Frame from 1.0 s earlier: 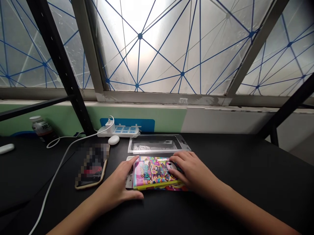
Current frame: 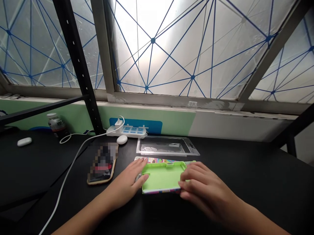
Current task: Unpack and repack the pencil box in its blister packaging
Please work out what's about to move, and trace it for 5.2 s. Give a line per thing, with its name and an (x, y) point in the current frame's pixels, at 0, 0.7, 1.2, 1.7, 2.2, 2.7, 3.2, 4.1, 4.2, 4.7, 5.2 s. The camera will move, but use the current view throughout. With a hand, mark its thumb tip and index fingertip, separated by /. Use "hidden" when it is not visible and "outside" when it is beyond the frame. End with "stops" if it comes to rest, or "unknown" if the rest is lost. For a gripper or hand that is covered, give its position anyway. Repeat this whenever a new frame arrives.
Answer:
colorful green pencil box: (167, 177) (171, 175) (171, 174) (171, 171) (171, 173) (173, 175) (162, 150) (166, 153) (166, 152) (162, 149) (161, 150)
clear plastic blister tray: (167, 146) (167, 146) (167, 146) (167, 146) (163, 143) (172, 148) (164, 147) (170, 154) (170, 153) (165, 151) (163, 151)
printed cardboard backing card: (163, 161) (163, 161) (163, 161) (163, 161) (163, 161) (163, 161) (163, 161) (168, 180) (169, 178) (169, 175) (170, 182)
left hand: (147, 176)/(150, 161) (151, 192)/(156, 171) (145, 182)/(153, 165) (147, 174)/(148, 155) (163, 159)/(158, 147) (155, 139)/(157, 143) (156, 147)/(152, 140) (165, 156)/(161, 145) (164, 155)/(161, 145) (158, 152)/(157, 143) (157, 152)/(155, 143)
right hand: (184, 192)/(182, 192) (190, 225)/(172, 173) (202, 226)/(173, 170) (183, 172)/(176, 158) (179, 196)/(169, 161) (187, 196)/(174, 159) (166, 162)/(160, 142) (163, 175)/(158, 158) (164, 186)/(156, 169) (162, 199)/(154, 170) (171, 203)/(160, 183)

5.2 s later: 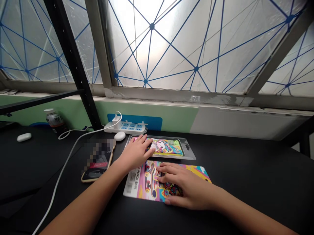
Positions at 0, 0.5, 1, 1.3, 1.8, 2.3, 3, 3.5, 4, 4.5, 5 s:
colorful green pencil box: (159, 147) (158, 145) (157, 146) (155, 153) (154, 154) (156, 154) (152, 150) (153, 151) (157, 151) (159, 157) (141, 158)
clear plastic blister tray: (161, 148) (160, 147) (159, 145) (155, 154) (155, 154) (158, 155) (155, 152) (156, 152) (160, 153) (160, 159) (139, 160)
printed cardboard backing card: (167, 182) (174, 188) (193, 174) (198, 163) (201, 160) (220, 159) (222, 160) (216, 164) (205, 160) (200, 157) (182, 161)
left hand: (155, 149)/(153, 140) (155, 148)/(153, 141) (154, 146)/(152, 144) (159, 152)/(154, 148) (159, 153)/(157, 144) (158, 152)/(156, 144) (153, 150)/(152, 142) (157, 151)/(155, 143) (167, 145)/(166, 141) (139, 129)/(144, 131) (136, 127)/(144, 131)
right hand: (167, 205)/(157, 182) (161, 177)/(165, 170) (178, 154)/(186, 155) (180, 153)/(179, 149) (190, 167)/(172, 156) (207, 165)/(186, 154) (208, 163)/(186, 152) (194, 163)/(176, 151) (166, 170)/(161, 149) (169, 175)/(169, 146) (147, 181)/(153, 150)

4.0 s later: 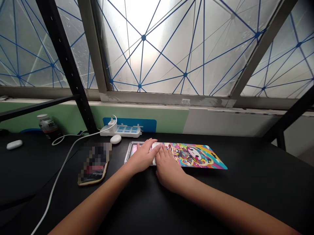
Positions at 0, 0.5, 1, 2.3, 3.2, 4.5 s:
colorful green pencil box: (151, 152) (153, 157) (137, 159) hidden (161, 146) (161, 154)
clear plastic blister tray: (153, 153) (154, 159) (135, 161) (159, 171) (162, 149) (162, 156)
printed cardboard backing card: (188, 155) (187, 153) (175, 158) (162, 160) (162, 153) (162, 158)
left hand: (160, 146)/(159, 142) (134, 131)/(139, 134) (131, 130)/(138, 133) (133, 130)/(141, 135) (152, 150)/(149, 149) (160, 167)/(159, 143)
right hand: (160, 170)/(155, 150) (163, 174)/(163, 147) (142, 180)/(148, 151) (161, 167)/(160, 147) (177, 150)/(182, 151) (173, 159)/(173, 143)

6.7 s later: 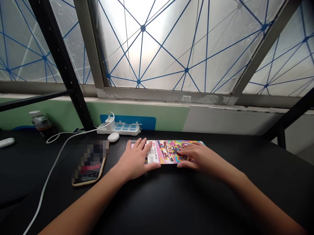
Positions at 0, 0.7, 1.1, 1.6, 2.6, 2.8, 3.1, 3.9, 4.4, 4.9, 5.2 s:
colorful green pencil box: hidden (157, 151) (152, 150) (151, 149) (154, 148) (154, 147) (155, 147) (154, 147) (155, 148) (152, 144) (158, 176)
clear plastic blister tray: (134, 144) (158, 152) (155, 152) (154, 151) (157, 149) (157, 149) (158, 148) (157, 147) (157, 149) (153, 147) (153, 147)
printed cardboard backing card: (179, 152) (203, 154) (202, 154) (216, 150) (163, 176) (163, 177) (159, 181) (160, 184) stops
left hand: (160, 165)/(152, 143) (159, 165)/(152, 143) (152, 156)/(148, 145) (148, 150)/(144, 144) unknown
right hand: (178, 166)/(174, 155) (179, 163)/(174, 151) (173, 162)/(164, 147) (196, 150)/(176, 145) (130, 196)/(124, 176) (132, 197)/(125, 178) (129, 209)/(119, 191) (152, 151)/(152, 152) (161, 152)/(161, 143) (167, 147)/(164, 143) (189, 181)/(176, 171)

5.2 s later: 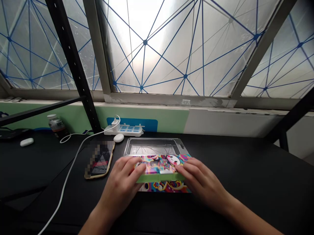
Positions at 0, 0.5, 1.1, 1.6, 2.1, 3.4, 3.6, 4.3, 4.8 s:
colorful green pencil box: (158, 169) (159, 175) (164, 176) (164, 172) (162, 173) (160, 176) (161, 178) (163, 174) (152, 140)
left hand: (141, 172)/(147, 164) (138, 188)/(136, 161) (140, 187)/(127, 155) (138, 181)/(137, 169) (138, 176)/(131, 157) (129, 175)/(134, 163) (135, 184)/(132, 160) (129, 171)/(129, 155) (136, 139)/(131, 130)
right hand: (185, 174)/(173, 164) (180, 196)/(177, 172) (193, 158)/(189, 162) (190, 179)/(188, 170) (185, 168)/(188, 167) (187, 189)/(181, 187) (194, 202)/(182, 164) (186, 187)/(183, 160) (169, 146)/(167, 136)

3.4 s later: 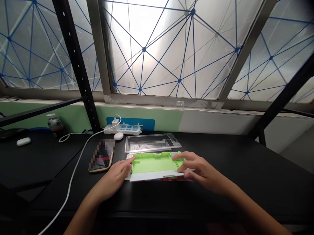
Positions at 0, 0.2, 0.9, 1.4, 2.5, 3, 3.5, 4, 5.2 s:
colorful green pencil box: (159, 166) (160, 169) (161, 166) (151, 137) (149, 142) (148, 145) (149, 147) (150, 147) (142, 148)
clear plastic blister tray: (153, 143) (153, 143) (153, 143) (153, 143) (151, 141) (151, 143) (151, 146) (152, 146) (156, 151)
printed cardboard backing card: (162, 180) (162, 180) (162, 180) (162, 180) (161, 174) (189, 152) (193, 148) (199, 148) (194, 156)
left hand: (132, 166)/(135, 157) (137, 175)/(134, 155) (132, 162)/(130, 150) (137, 136)/(132, 129) (152, 141)/(147, 135) (151, 139)/(150, 138) (155, 145)/(152, 141) (154, 145)/(154, 139) (165, 144)/(165, 142)
right hand: (181, 174)/(177, 174) (188, 186)/(178, 157) (181, 176)/(178, 154) (166, 142)/(164, 134) (157, 163)/(162, 161) (180, 142)/(186, 146) (175, 141)/(176, 142) (180, 141)/(181, 142) (171, 145)/(171, 145)

